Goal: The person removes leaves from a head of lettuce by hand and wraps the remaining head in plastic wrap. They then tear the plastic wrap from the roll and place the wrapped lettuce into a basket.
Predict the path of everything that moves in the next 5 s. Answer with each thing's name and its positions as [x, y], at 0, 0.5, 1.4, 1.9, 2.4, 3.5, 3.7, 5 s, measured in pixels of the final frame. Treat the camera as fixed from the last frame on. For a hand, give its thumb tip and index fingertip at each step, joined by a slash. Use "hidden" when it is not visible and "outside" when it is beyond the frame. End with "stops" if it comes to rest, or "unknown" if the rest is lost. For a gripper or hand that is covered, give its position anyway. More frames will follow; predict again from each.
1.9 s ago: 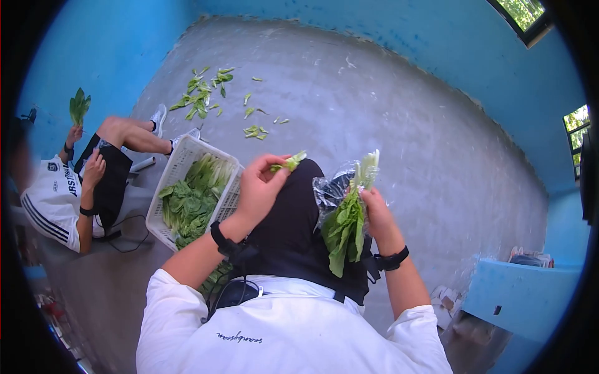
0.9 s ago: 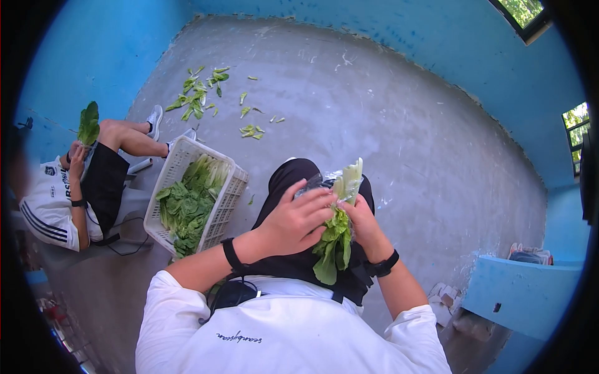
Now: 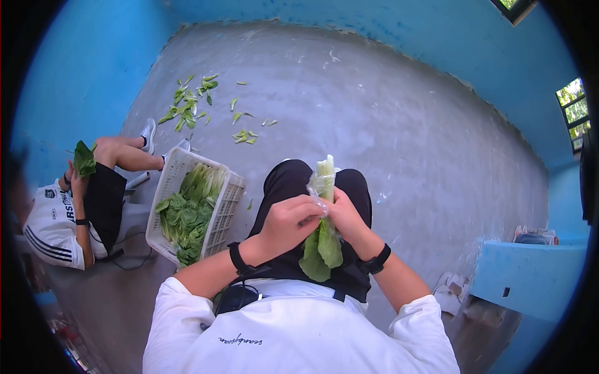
head of green lettuce: [322, 223] [313, 228] [300, 233] [295, 229] [301, 233] [285, 221] [283, 216] [286, 211]
sheet of clear plastic wrap: [318, 198] [322, 208] [302, 222] [300, 222] [300, 226] [283, 218] [285, 216] [289, 215]
left hand: [317, 218]/[321, 211] [316, 218]/[322, 207] [299, 202]/[308, 200] [296, 203]/[294, 202] [297, 207]/[300, 208] [274, 190]/[272, 186] [278, 188]/[276, 186] [266, 182]/[264, 179]
right hand: [313, 198]/[310, 190] [306, 210]/[302, 198] [288, 226]/[289, 208] [309, 209]/[310, 215] [304, 208]/[299, 205] [313, 231]/[314, 226] [307, 240]/[305, 233] [325, 233]/[332, 231]

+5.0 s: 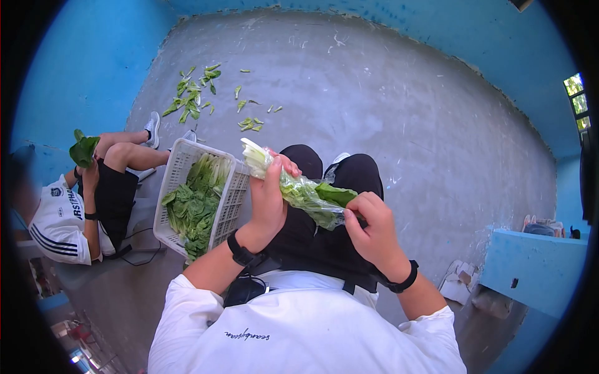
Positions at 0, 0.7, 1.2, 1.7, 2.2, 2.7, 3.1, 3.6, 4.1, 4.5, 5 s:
head of green lettuce: [301, 191] [297, 195] [298, 200] [296, 207] [296, 215] [292, 220] [290, 209] [306, 229] [312, 216] [292, 215] [305, 223]
sheet of clear plastic wrap: [305, 194] [299, 195] [302, 203] [300, 212] [298, 218] [295, 223] [292, 212] [306, 230] [312, 216] [291, 215] [305, 221]
left hand: [279, 159]/[277, 157] [281, 165]/[281, 165] [282, 175]/[276, 168] [290, 184]/[283, 176] [285, 198]/[281, 185] [285, 188]/[280, 182] [296, 191]/[290, 183] [313, 219]/[313, 206] [324, 239]/[333, 208] [302, 215]/[307, 206] [312, 228]/[329, 209]
right hand: [345, 213]/[352, 212] [329, 215]/[334, 213] [339, 211]/[343, 213] [324, 214]/[331, 210] [322, 214]/[329, 213] [322, 216]/[319, 209] [293, 239]/[303, 204] [302, 259]/[292, 230] [300, 243]/[298, 216] [331, 209]/[326, 194] [323, 212]/[324, 207]

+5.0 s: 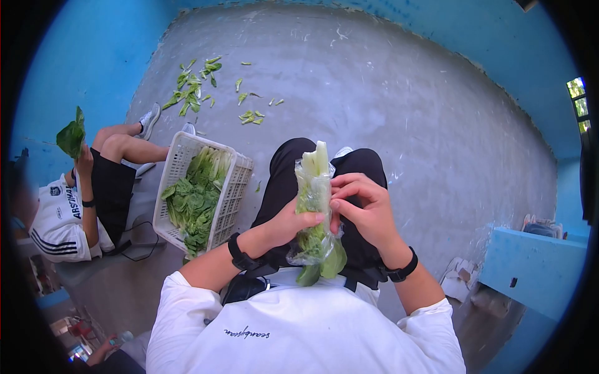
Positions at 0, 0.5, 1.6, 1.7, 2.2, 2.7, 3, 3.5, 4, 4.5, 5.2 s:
head of green lettuce: [316, 213] [307, 207] [308, 210] [308, 209] [308, 213] [310, 214] [310, 210] [317, 223] [324, 221] [322, 224] [323, 211]
sheet of clear plastic wrap: [315, 211] [310, 212] [310, 212] [309, 211] [310, 215] [314, 217] [315, 211] [319, 223] [324, 223] [322, 226] [323, 215]
left hand: [324, 219]/[340, 199] [315, 214]/[322, 194] [313, 225]/[318, 198] [314, 218]/[318, 197] [315, 221]/[321, 201] [315, 219]/[319, 184] [318, 207]/[315, 173] [319, 226]/[331, 185] [318, 209]/[329, 178] [330, 228]/[337, 187] [328, 202]/[326, 170]
right hand: [335, 202]/[336, 196] [335, 228]/[341, 227] [332, 228]/[337, 224] [330, 227]/[336, 225] [342, 227]/[341, 211] [342, 214]/[344, 208] [347, 207]/[349, 205] [340, 202]/[339, 200] [341, 201]/[343, 198] [340, 203]/[344, 205] [340, 212]/[342, 182]

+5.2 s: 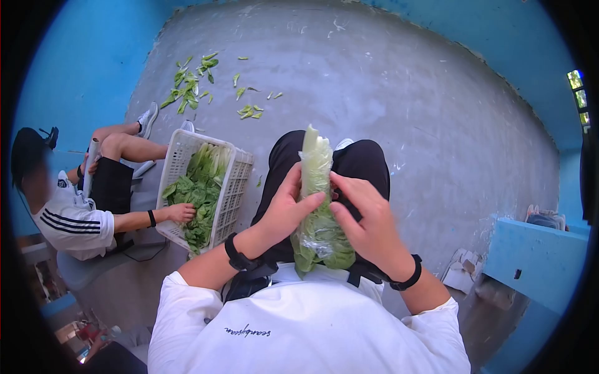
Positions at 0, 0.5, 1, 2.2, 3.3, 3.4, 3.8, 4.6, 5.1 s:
head of green lettuce: [318, 206] [327, 208] [352, 187] [339, 199] [333, 206] [324, 195] [311, 179] [324, 212] [313, 213]
sheet of clear plastic wrap: [318, 209] [327, 209] [351, 189] [339, 199] [333, 208] [325, 197] [311, 179] [324, 212] [313, 213]
left hand: [324, 196]/[321, 163] [335, 211]/[335, 175] [346, 231]/[336, 164] [339, 228]/[339, 175] [331, 234]/[343, 207] [330, 218]/[336, 191] [320, 192]/[324, 179] [315, 235]/[327, 194] [330, 225]/[330, 195]
right hand: [336, 206]/[336, 175] [320, 196]/[314, 176] [360, 158]/[346, 157] [326, 186]/[330, 145] [343, 204]/[320, 164] [345, 190]/[342, 157] [320, 237]/[311, 228] [325, 204]/[317, 186] [334, 196]/[356, 128]

